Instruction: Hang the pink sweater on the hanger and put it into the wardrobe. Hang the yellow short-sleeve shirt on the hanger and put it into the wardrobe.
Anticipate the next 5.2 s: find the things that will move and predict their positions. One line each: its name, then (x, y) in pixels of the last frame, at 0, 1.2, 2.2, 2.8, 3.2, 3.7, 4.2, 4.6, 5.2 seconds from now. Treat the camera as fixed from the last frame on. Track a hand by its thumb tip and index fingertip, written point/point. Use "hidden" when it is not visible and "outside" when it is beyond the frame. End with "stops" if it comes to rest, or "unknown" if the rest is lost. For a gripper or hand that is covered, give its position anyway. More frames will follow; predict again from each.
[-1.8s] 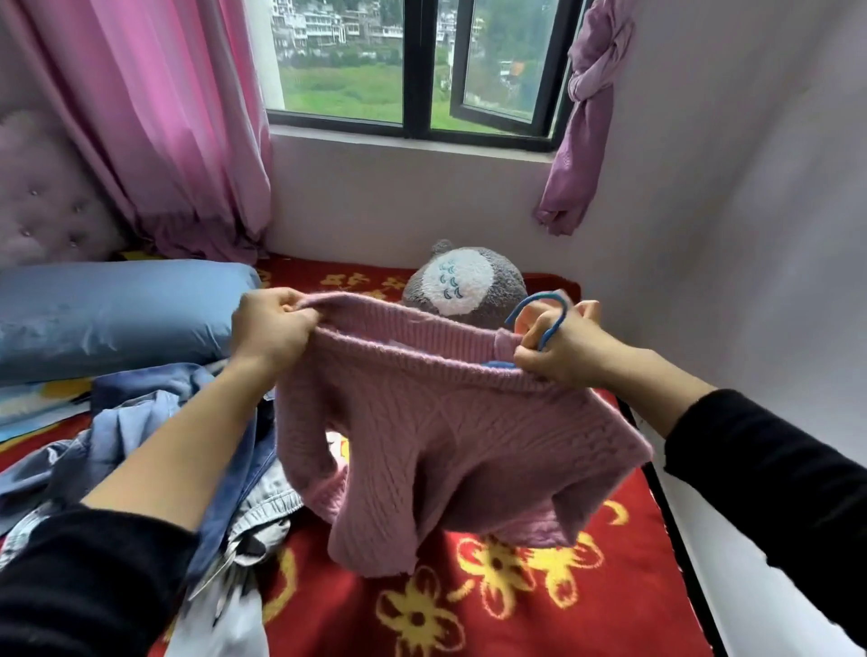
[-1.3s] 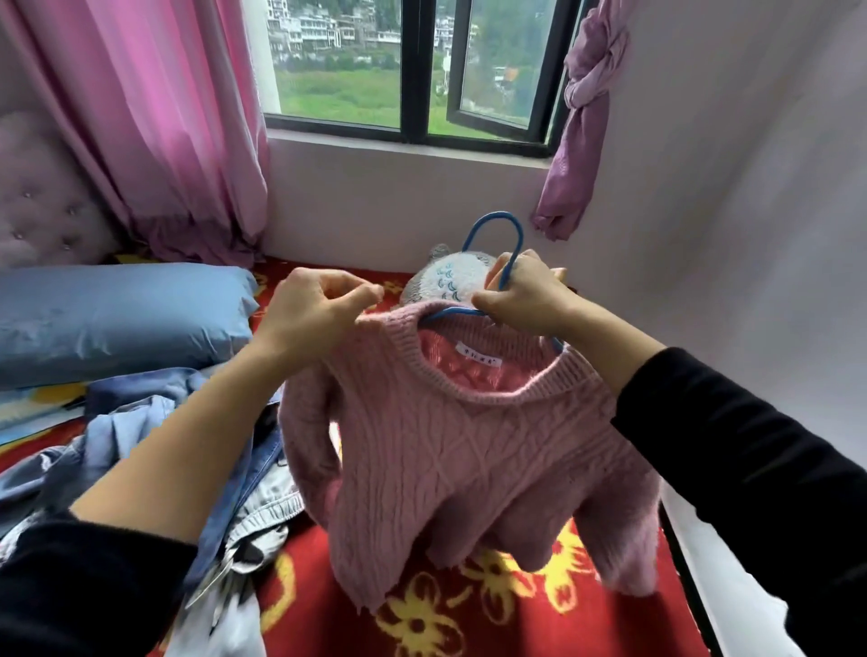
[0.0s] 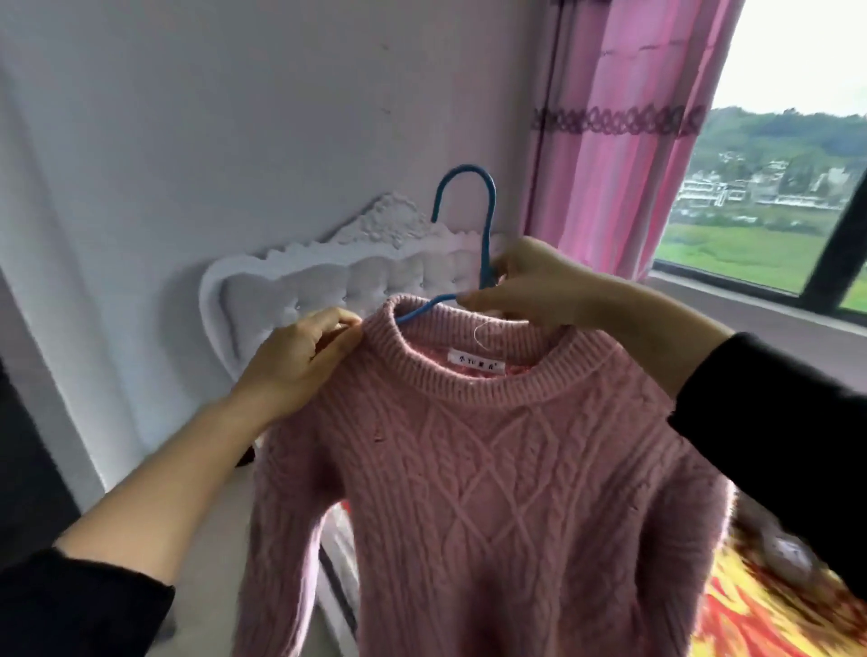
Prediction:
pink knit sweater: (481, 508) outside outside outside stops
blue hanger: (485, 282) outside outside outside outside outside outside hidden hidden
left hand: (363, 327)/(368, 327) outside outside outside outside outside outside outside unknown
right hand: (446, 302)/(484, 308) outside outside outside outside outside outside outside unknown

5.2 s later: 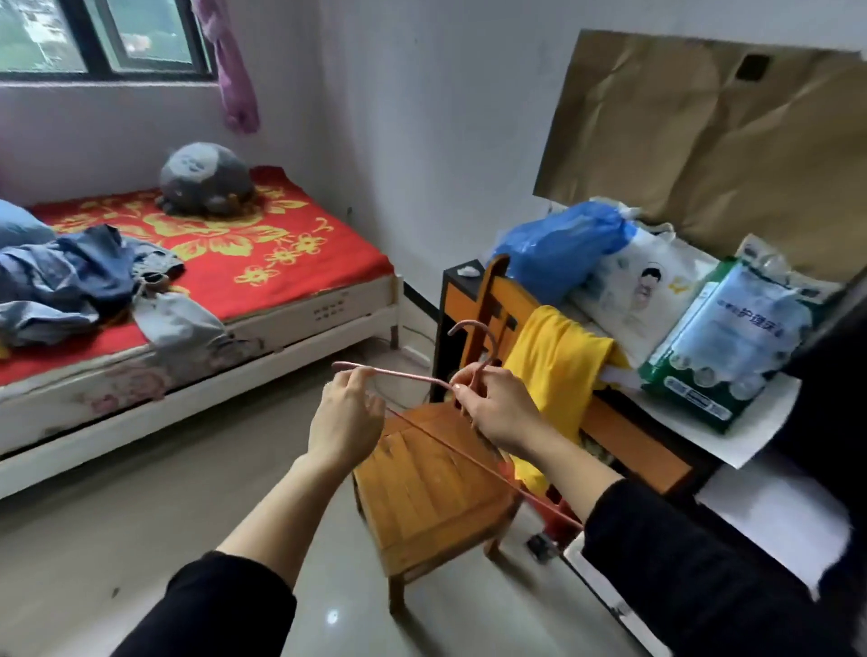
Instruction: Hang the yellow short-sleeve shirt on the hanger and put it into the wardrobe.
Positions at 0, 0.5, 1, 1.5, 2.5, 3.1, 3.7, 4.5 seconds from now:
pink hanger: (454, 413) (620, 282) (630, 289) (623, 255) (269, 242) (252, 289) (154, 167) (85, 293)
yellow short-sleeve shirt: (555, 373) (580, 362) (579, 341) (626, 290) (262, 299) (116, 324) (81, 316) (79, 344)
left hand: (373, 393)/(372, 366) (581, 342)/(562, 321) (604, 357)/(601, 358) (575, 253)/(583, 252) (243, 306)/(231, 319) (59, 230)/(75, 242) (39, 247)/(43, 268) outside
right hand: (454, 381)/(447, 388) (640, 292)/(623, 290) (657, 296)/(645, 296) (616, 287)/(609, 259) (253, 233)/(255, 245) (202, 295)/(223, 296) (172, 139)/(175, 161) (112, 258)/(146, 282)

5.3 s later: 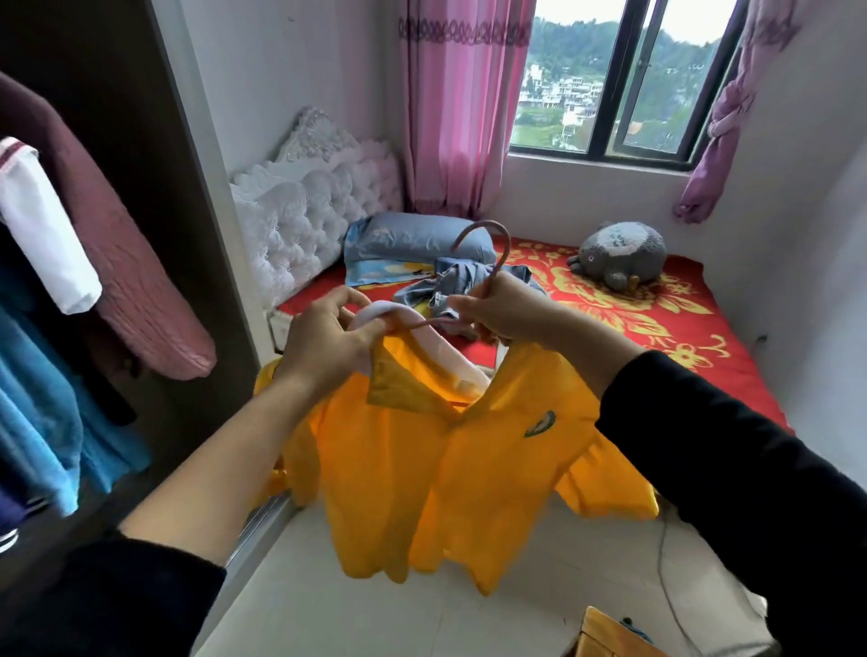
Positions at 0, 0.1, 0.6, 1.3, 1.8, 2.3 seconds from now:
pink knit sweater: (122, 257) (122, 257) (122, 257) (122, 257) (122, 257) (88, 205)
pink hanger: (461, 314) (457, 312) (430, 275) (390, 238) (254, 144) (124, 79)
yellow short-sleeve shirt: (447, 454) (444, 455) (447, 441) (446, 375) (314, 263) (203, 198)
left hand: (393, 311)/(378, 308) (383, 340)/(360, 313) (440, 409)/(431, 416) (353, 328)/(363, 328) (151, 179)/(151, 158) (52, 97)/(48, 95)
right hand: (445, 302)/(460, 327) (442, 290)/(446, 309) (413, 261)/(414, 275) (384, 231)/(382, 236) (252, 136)/(258, 147) (131, 87)/(131, 91)

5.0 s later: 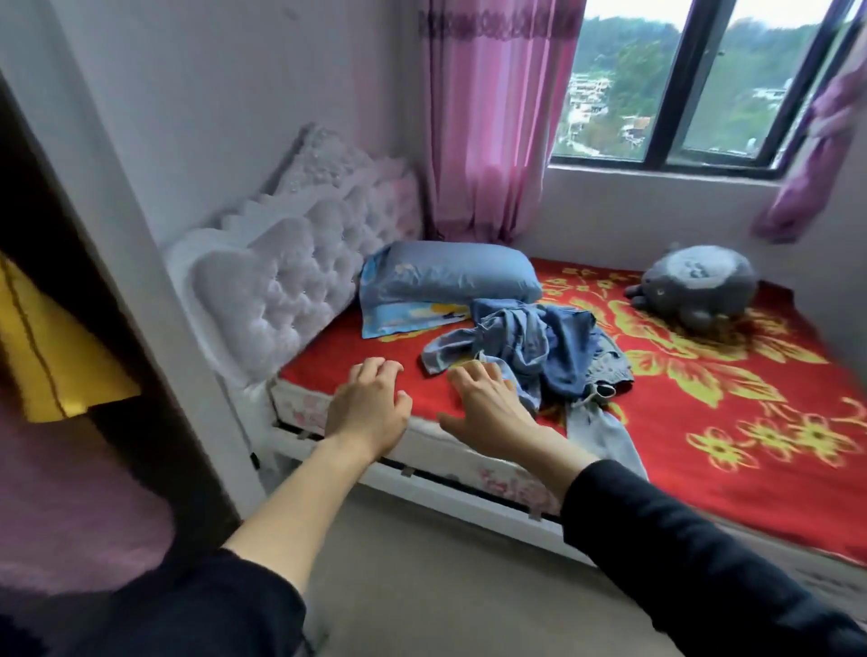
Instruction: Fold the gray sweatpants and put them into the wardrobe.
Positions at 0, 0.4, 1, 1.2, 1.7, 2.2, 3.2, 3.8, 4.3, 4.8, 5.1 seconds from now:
gray sweatpants: (603, 400) (603, 400) (603, 400) (603, 400) (600, 393) (599, 388) (726, 269) (728, 333) (713, 341) (693, 364) (720, 353)
left hand: (402, 386)/(400, 362) (607, 412)/(597, 401) (610, 372)/(604, 371) (608, 372)/(604, 373) (601, 388)/(588, 385) (603, 380)/(603, 379) (740, 192)/(740, 197) (749, 245)/(745, 253) (737, 248)/(748, 243) (647, 305)/(645, 318) (703, 332)/(691, 335)
right hand: (434, 412)/(447, 376) (664, 435)/(669, 412) (643, 384)/(648, 381) (639, 384)/(644, 383) (631, 388)/(633, 372) (642, 377)/(643, 374) (830, 150)/(824, 148) (774, 227)/(770, 221) (730, 333)/(726, 352) (805, 324)/(793, 323) (817, 268)/(810, 266)

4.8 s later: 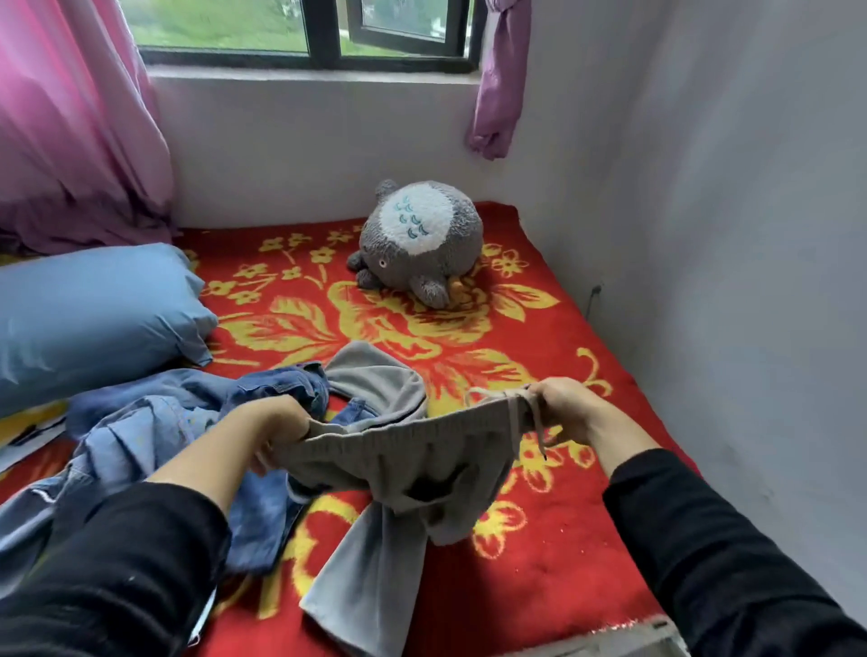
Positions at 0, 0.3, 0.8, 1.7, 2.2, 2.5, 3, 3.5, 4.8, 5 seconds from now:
gray sweatpants: (406, 474) (432, 469) (471, 434) (516, 260) (527, 61) (545, 147) (546, 451) (519, 501) (505, 498) (468, 480)
left hand: (282, 446)/(297, 454) (384, 493)/(365, 508) (333, 338)/(353, 352) (422, 32)/(432, 83) outside unknown
right hand: (528, 401)/(513, 408) (524, 325)/(514, 328) (661, 292)/(658, 288) (679, 53)/(637, 101) unknown

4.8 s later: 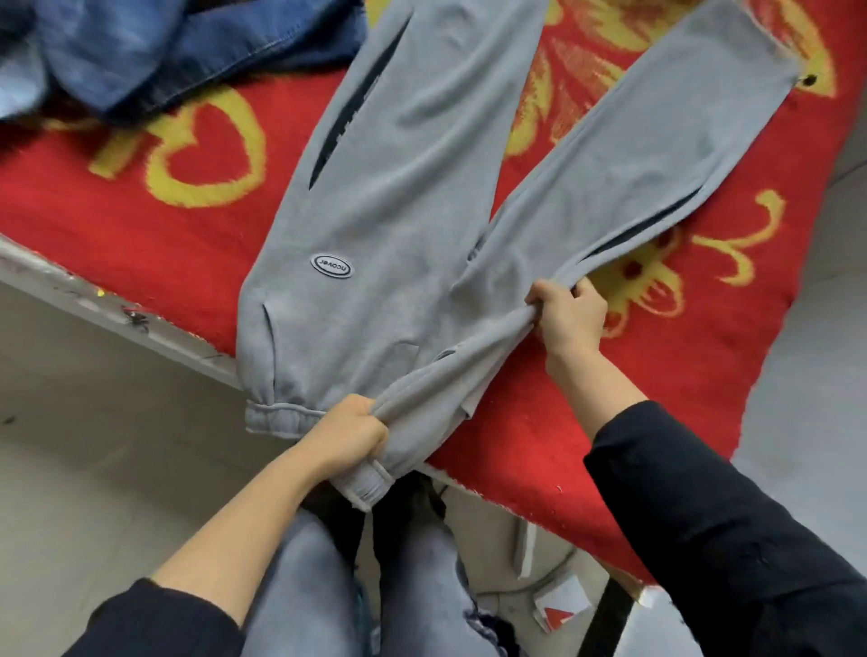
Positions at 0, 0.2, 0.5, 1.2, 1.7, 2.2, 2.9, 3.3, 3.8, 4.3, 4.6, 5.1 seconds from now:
gray sweatpants: (440, 271) (388, 197) (383, 201) (392, 162) (432, 150) (438, 75) (405, 135) (388, 171) (354, 233) (342, 333) (352, 245) (412, 149)
left hand: (375, 447)/(367, 436) (270, 402)/(263, 394) (259, 362)/(252, 363) (248, 295)/(233, 296) (394, 148)/(388, 115) (374, 76)/(377, 93) (353, 117)/(343, 132) (279, 206)/(287, 223) (263, 359)/(249, 328) (221, 505)/(248, 471) (274, 251)/(241, 261) (370, 27)/(371, 26)
right hand: (530, 296)/(551, 297) (389, 195)/(408, 197) (303, 273)/(312, 239) (323, 175)/(321, 191) (575, 107)/(567, 114) outside (434, 110)/(445, 78) (397, 275)/(458, 254) (343, 407)/(341, 411) (358, 523)/(379, 475) (465, 302)/(458, 305) (524, 78)/(501, 78)

